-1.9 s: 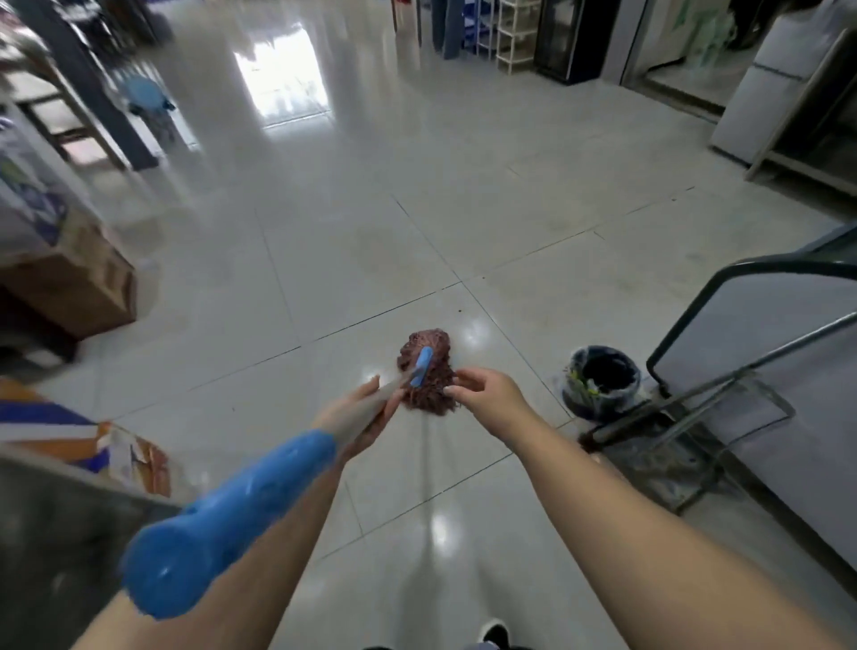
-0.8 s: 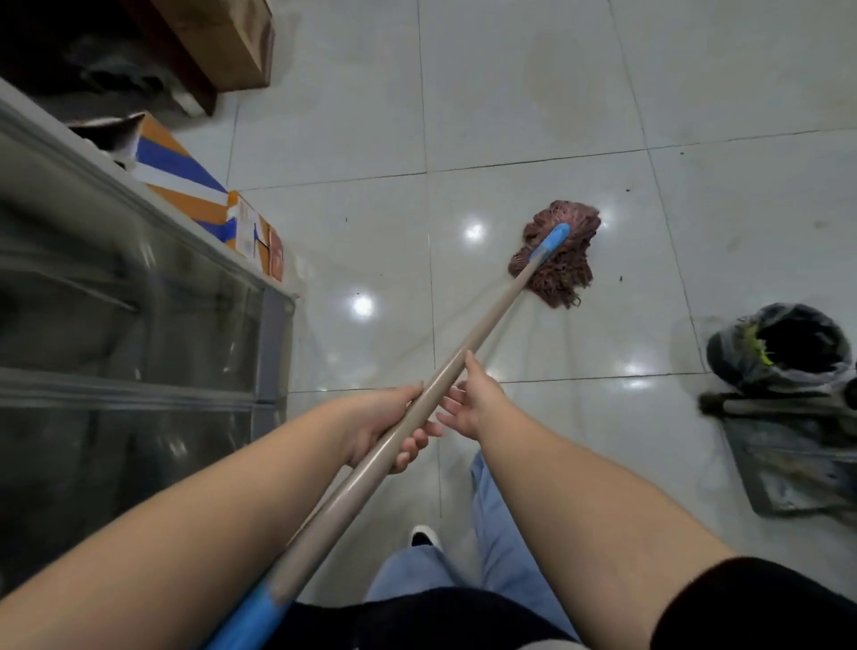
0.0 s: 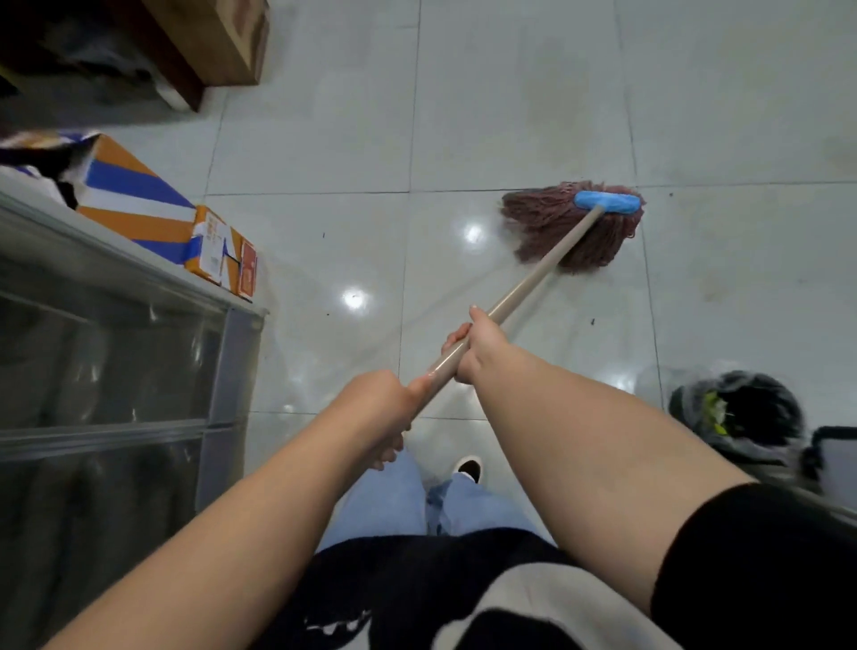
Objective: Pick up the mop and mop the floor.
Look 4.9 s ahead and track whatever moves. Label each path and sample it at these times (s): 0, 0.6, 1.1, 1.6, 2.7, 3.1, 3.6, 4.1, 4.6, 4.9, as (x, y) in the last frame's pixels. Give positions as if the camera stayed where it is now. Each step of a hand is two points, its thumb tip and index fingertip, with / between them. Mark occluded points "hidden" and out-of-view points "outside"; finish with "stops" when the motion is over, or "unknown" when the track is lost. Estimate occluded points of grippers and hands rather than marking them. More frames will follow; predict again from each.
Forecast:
string mop with blue grip: (501, 311) (628, 185) (616, 182) (577, 160) (603, 114) (809, 111) outside outside outside outside
left hand: (431, 373)/(406, 428) (572, 207)/(531, 239) (558, 187)/(540, 204) (549, 149)/(506, 180) (568, 103)/(528, 108) (783, 100)/(756, 95) outside outside outside outside
right hand: (462, 306)/(465, 324) (601, 190)/(572, 209) (583, 191)/(563, 210) (561, 182)/(536, 173) (588, 132)/(565, 117) (776, 121)/(756, 114) outside outside outside outside

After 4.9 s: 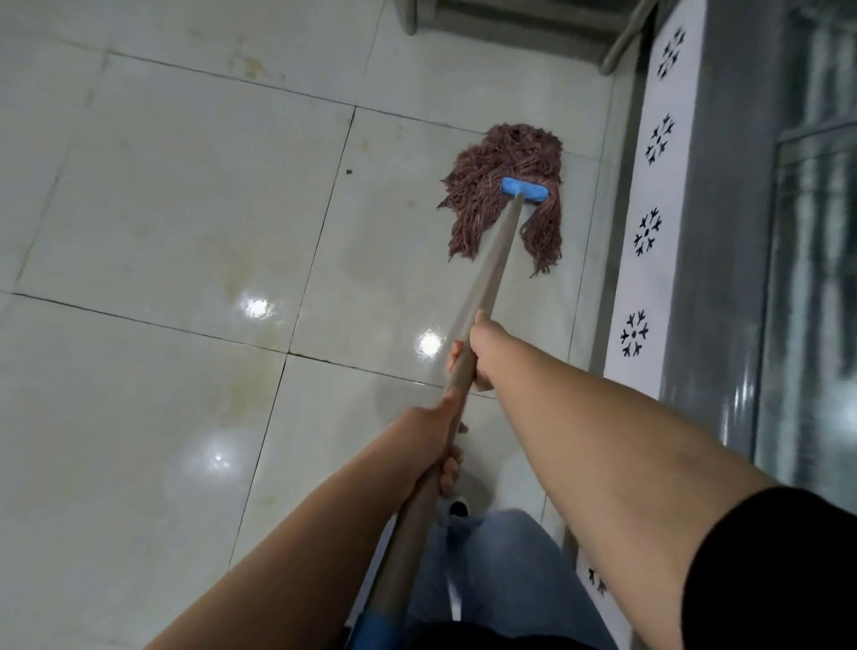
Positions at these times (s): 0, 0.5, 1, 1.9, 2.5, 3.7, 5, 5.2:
string mop with blue grip: (486, 304) (538, 140) (534, 124) (281, 372) (339, 182) outside outside outside
left hand: (465, 386)/(472, 433) (532, 182)/(536, 233) (535, 163)/(544, 217) (256, 482)/(279, 547) (352, 242)/(384, 282) outside outside outside
right hand: (472, 310)/(459, 335) (516, 165)/(510, 181) (511, 158)/(510, 174) (285, 380)/(278, 411) (335, 215)/(341, 237) outside outside outside

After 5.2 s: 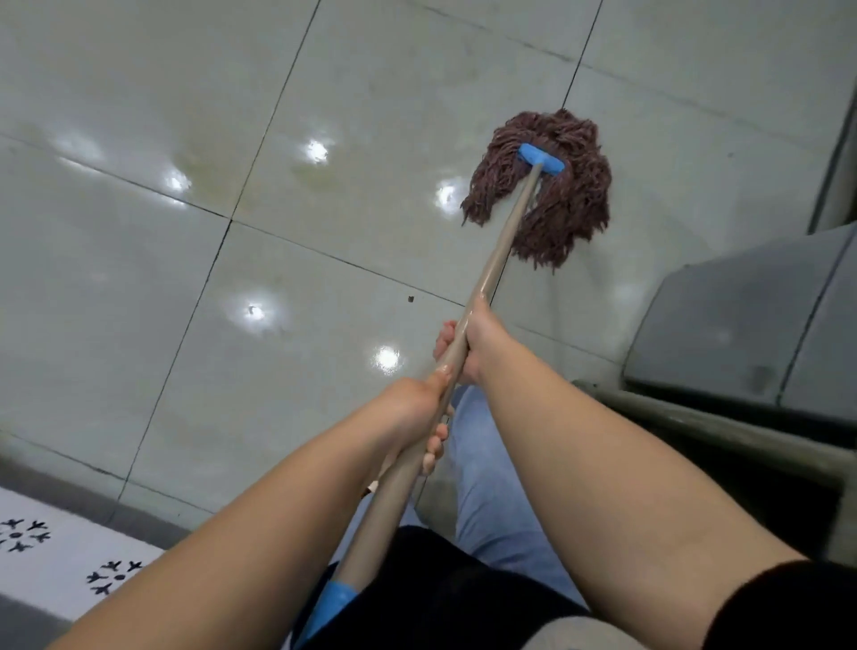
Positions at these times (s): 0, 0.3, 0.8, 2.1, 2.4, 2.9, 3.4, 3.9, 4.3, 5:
string mop with blue grip: (487, 284) (592, 122) outside outside outside outside outside outside outside outside
left hand: (451, 359)/(453, 411) (576, 175)/(588, 220) outside outside outside outside outside outside outside outside
right hand: (476, 289)/(450, 323) (566, 151)/(549, 177) outside outside outside outside outside outside outside outside

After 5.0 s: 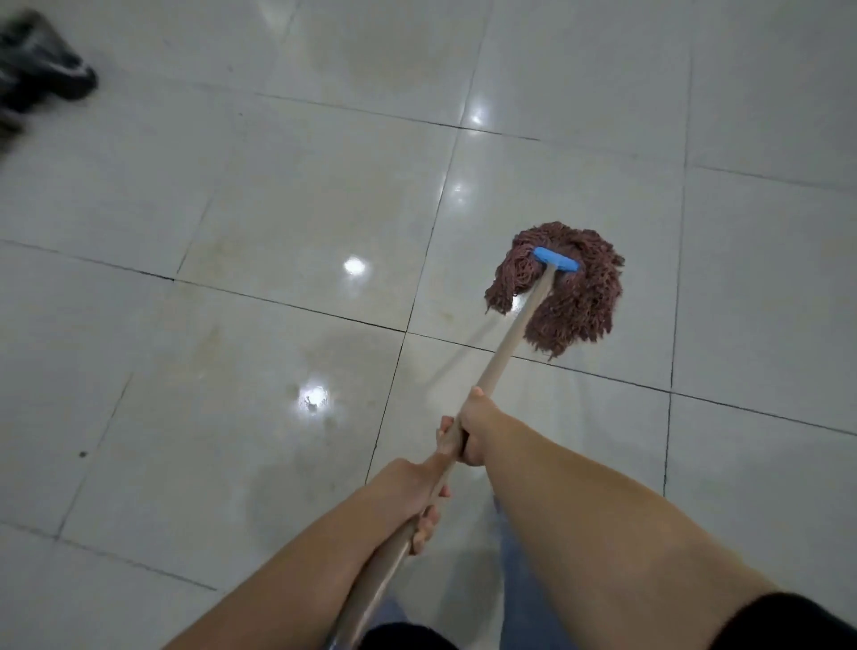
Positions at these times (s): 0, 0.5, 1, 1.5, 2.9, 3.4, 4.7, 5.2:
string mop with blue grip: (489, 378) (561, 435) outside outside (350, 53) outside outside outside
left hand: (462, 431)/(448, 492) (552, 525)/(561, 599) outside outside (350, 64)/(355, 74) outside outside outside
right hand: (467, 385)/(450, 411) (530, 446)/(518, 477) outside outside (350, 78)/(344, 100) outside outside/(636, 17) outside

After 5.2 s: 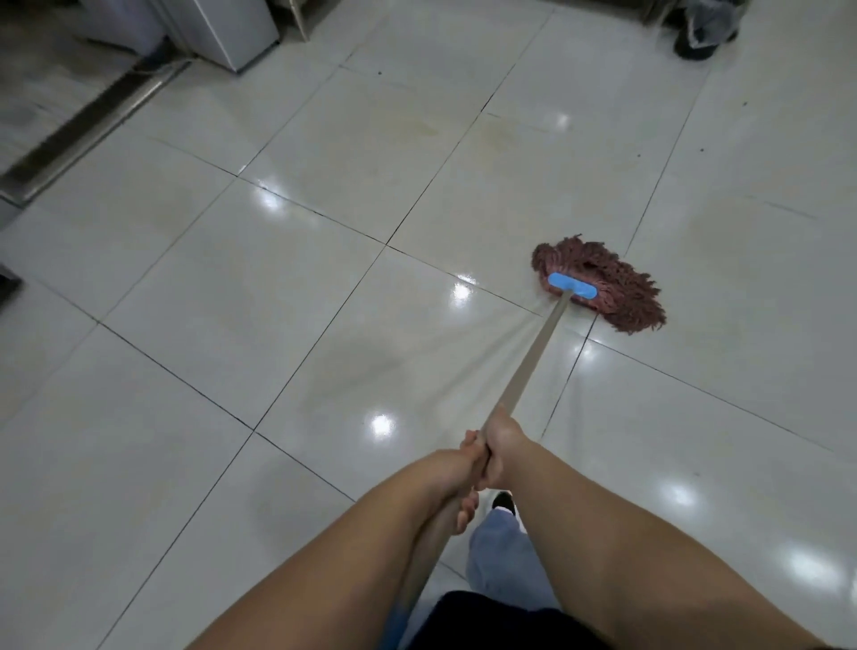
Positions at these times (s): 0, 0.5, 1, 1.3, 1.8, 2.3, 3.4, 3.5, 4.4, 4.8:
string mop with blue grip: (506, 403) (335, 590) (365, 508) (439, 370) (497, 187) (571, 99) (596, 161) (585, 202) (772, 226) (821, 212)
left hand: (482, 427)/(481, 485) (292, 643)/outside (327, 564)/(328, 648) (416, 395)/(409, 470) (486, 187)/(481, 220) (565, 100)/(557, 122) (575, 175)/(563, 201) (574, 203)/(551, 243) (771, 244)/(783, 291) (841, 218)/(849, 267)
right hand: (496, 398)/(468, 432) (333, 568)/(307, 609) (357, 499)/(333, 539) (425, 378)/(409, 398) (488, 204)/(475, 213) (557, 122)/(552, 115) (575, 187)/(565, 191) (561, 228)/(557, 230) (731, 250)/(730, 255) (786, 236)/(789, 239)

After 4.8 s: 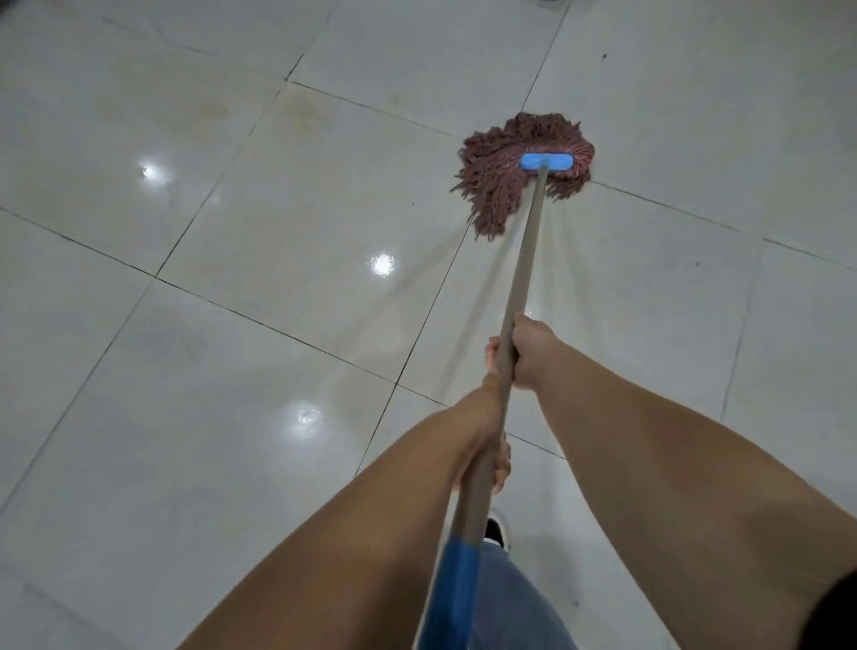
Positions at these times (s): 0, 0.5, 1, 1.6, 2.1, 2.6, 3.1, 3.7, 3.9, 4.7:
string mop with blue grip: (516, 304) (378, 588) outside (38, 615) (75, 212) outside outside outside outside outside
left hand: (509, 337)/(505, 434) outside outside outside outside outside outside outside outside outside
right hand: (508, 318)/(499, 332) (382, 546)/(366, 598) outside (67, 604)/outside (104, 247)/(91, 274) (140, 30)/(140, 39) outside outside/(7, 43) outside outside

